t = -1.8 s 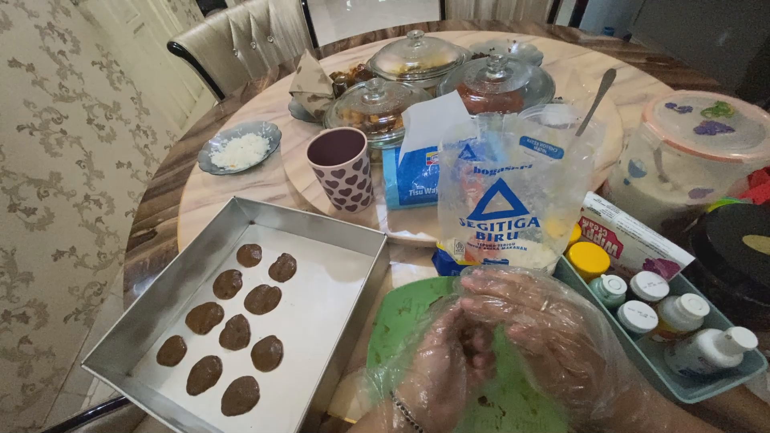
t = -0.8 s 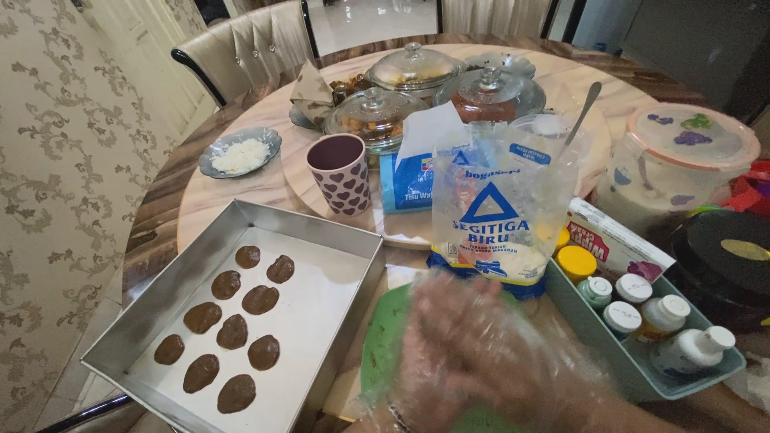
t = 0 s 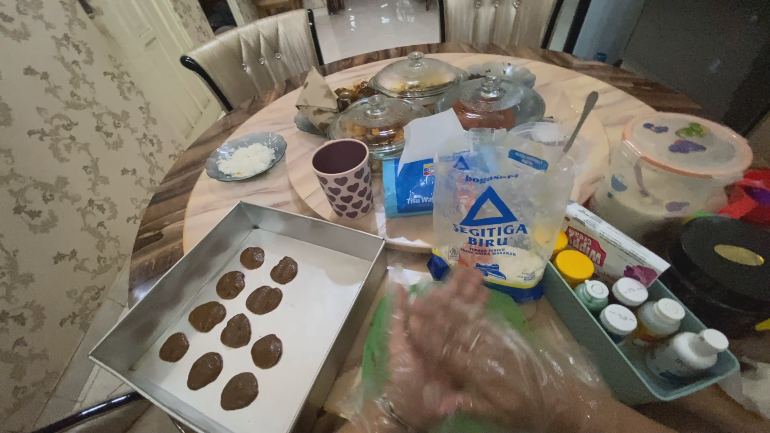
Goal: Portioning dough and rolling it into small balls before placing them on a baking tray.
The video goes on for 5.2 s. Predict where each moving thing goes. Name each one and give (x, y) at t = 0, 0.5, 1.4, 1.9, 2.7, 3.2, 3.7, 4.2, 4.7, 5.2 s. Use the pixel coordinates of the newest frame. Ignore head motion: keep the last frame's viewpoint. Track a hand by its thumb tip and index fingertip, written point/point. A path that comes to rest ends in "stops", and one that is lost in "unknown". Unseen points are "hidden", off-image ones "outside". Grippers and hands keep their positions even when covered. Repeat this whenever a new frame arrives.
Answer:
left hand: (398, 285)/(468, 267) (366, 285)/(432, 252) (367, 283)/(432, 253) (367, 281)/(428, 253) (367, 281)/(429, 253) (367, 280)/(431, 253) (369, 279)/(429, 254) (369, 279)/(432, 253) (358, 279)/(420, 247) (380, 282)/(445, 253)
right hand: (437, 403)/(411, 331) (455, 361)/(435, 294) (460, 342)/(437, 293) (460, 339)/(440, 292) (458, 343)/(438, 296) (458, 344)/(437, 297) (457, 345)/(436, 298) (455, 345)/(436, 299) (453, 365)/(425, 323) (450, 361)/(437, 288)

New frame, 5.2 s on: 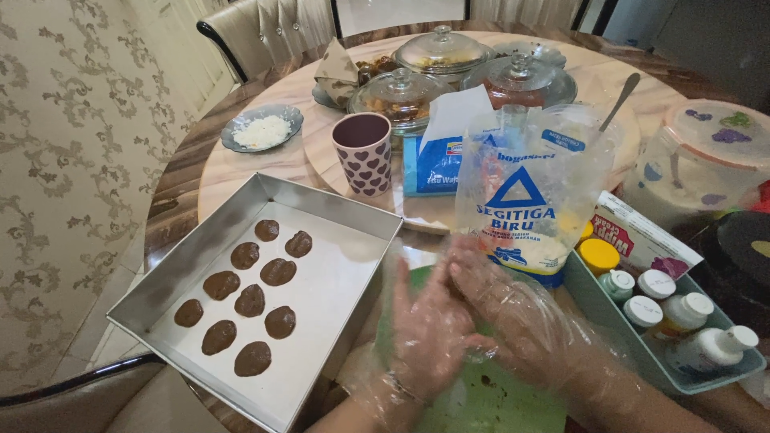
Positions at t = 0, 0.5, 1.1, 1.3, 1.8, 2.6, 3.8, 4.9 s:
right hand: (464, 342)/(456, 268) (456, 371)/(439, 288) (451, 366)/(435, 288) (454, 367)/(435, 290) (453, 366)/(436, 290) (453, 366)/(436, 292) (452, 367)/(436, 291) (450, 371)/(432, 295)

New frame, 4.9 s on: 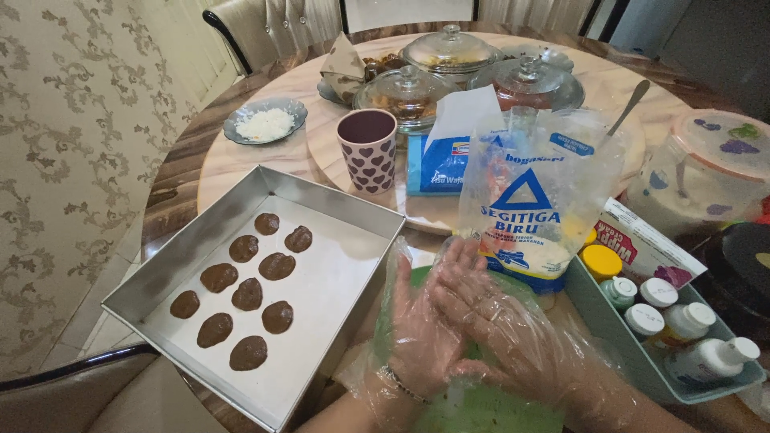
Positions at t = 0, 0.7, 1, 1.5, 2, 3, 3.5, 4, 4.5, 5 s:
left hand: (398, 254)/(463, 236) (384, 257)/(445, 232) (387, 252)/(448, 231) (385, 253)/(443, 230) (384, 252)/(442, 230) (384, 251)/(443, 229) (384, 251)/(443, 229) (382, 251)/(440, 229) (412, 256)/(483, 247) (409, 258)/(475, 245)
right hand: (450, 372)/(434, 294) (458, 375)/(427, 312) (459, 361)/(435, 299) (460, 356)/(438, 293) (458, 356)/(437, 295) (457, 359)/(436, 298) (455, 361)/(434, 299) (456, 361)/(434, 299) (464, 350)/(447, 273) (449, 351)/(448, 273)

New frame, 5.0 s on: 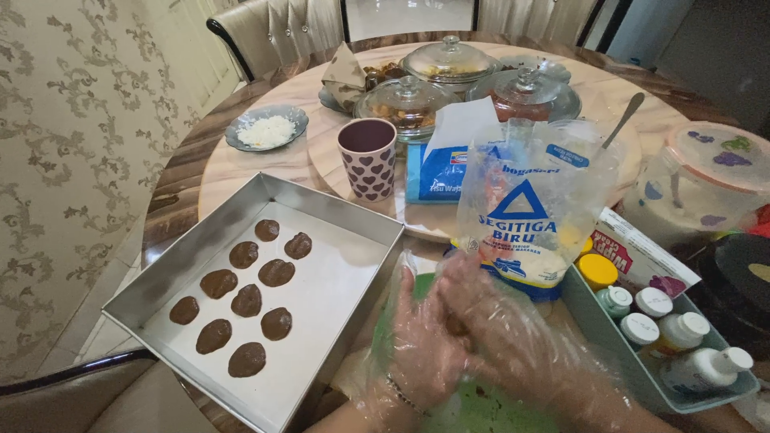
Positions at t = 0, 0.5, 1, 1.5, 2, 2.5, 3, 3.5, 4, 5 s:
small piece of brown chocolate dough: (456, 325) (452, 318) (448, 310) (444, 303) hidden hidden hidden (436, 313) hidden hidden
left hand: (408, 266)/(472, 253) (398, 268)/(455, 247) (369, 261)/(432, 233) (389, 257)/(452, 238) (407, 264)/(482, 250) (361, 259)/(434, 227) (347, 256)/(409, 222) (365, 258)/(433, 228) (375, 261)/(438, 233) (348, 257)/(413, 222)
right hand: (447, 359)/(446, 282) (445, 401)/(425, 314) (450, 372)/(440, 286) (453, 369)/(447, 282) (462, 380)/(442, 292) (461, 405)/(427, 324) (444, 395)/(424, 314) (453, 381)/(434, 291) (440, 401)/(419, 310) (436, 418)/(411, 339)

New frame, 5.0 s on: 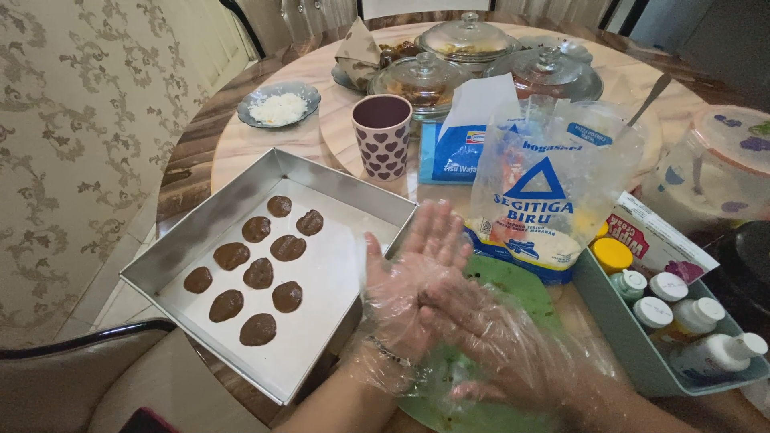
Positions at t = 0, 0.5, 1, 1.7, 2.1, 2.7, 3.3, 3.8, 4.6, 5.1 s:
left hand: (364, 234)/(430, 200) (377, 235)/(442, 207) (441, 239)/(503, 231) (383, 229)/(452, 206) (382, 230)/(444, 204) (392, 230)/(452, 209) (417, 237)/(483, 225) (389, 233)/(452, 213) (394, 238)/(462, 216) (392, 236)/(459, 216)
right hand: (447, 393)/(425, 316) (453, 360)/(440, 277) (453, 357)/(446, 272) (452, 374)/(438, 293) (450, 387)/(431, 308) (454, 353)/(445, 270) (449, 377)/(433, 297) (447, 382)/(429, 303) stops

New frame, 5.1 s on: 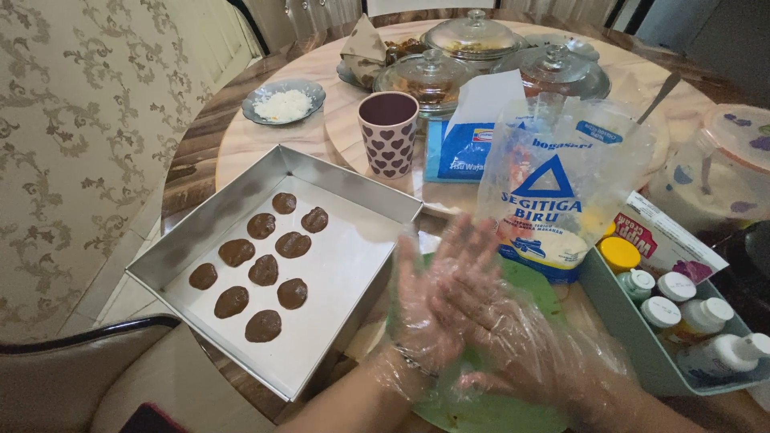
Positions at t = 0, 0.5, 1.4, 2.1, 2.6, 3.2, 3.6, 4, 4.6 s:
left hand: (399, 235)/(466, 215) (394, 232)/(465, 209) (385, 231)/(454, 203) (416, 233)/(492, 221) (411, 235)/(483, 221) (378, 227)/(447, 198) (399, 230)/(469, 211) (434, 239)/(508, 227) (406, 231)/(473, 212)
right hand: (458, 383)/(438, 305) (458, 363)/(447, 282) (458, 366)/(445, 287) (450, 376)/(442, 293) (450, 382)/(436, 297) (456, 376)/(439, 299) (452, 379)/(438, 306) (454, 381)/(441, 306) (457, 401)/(435, 319)

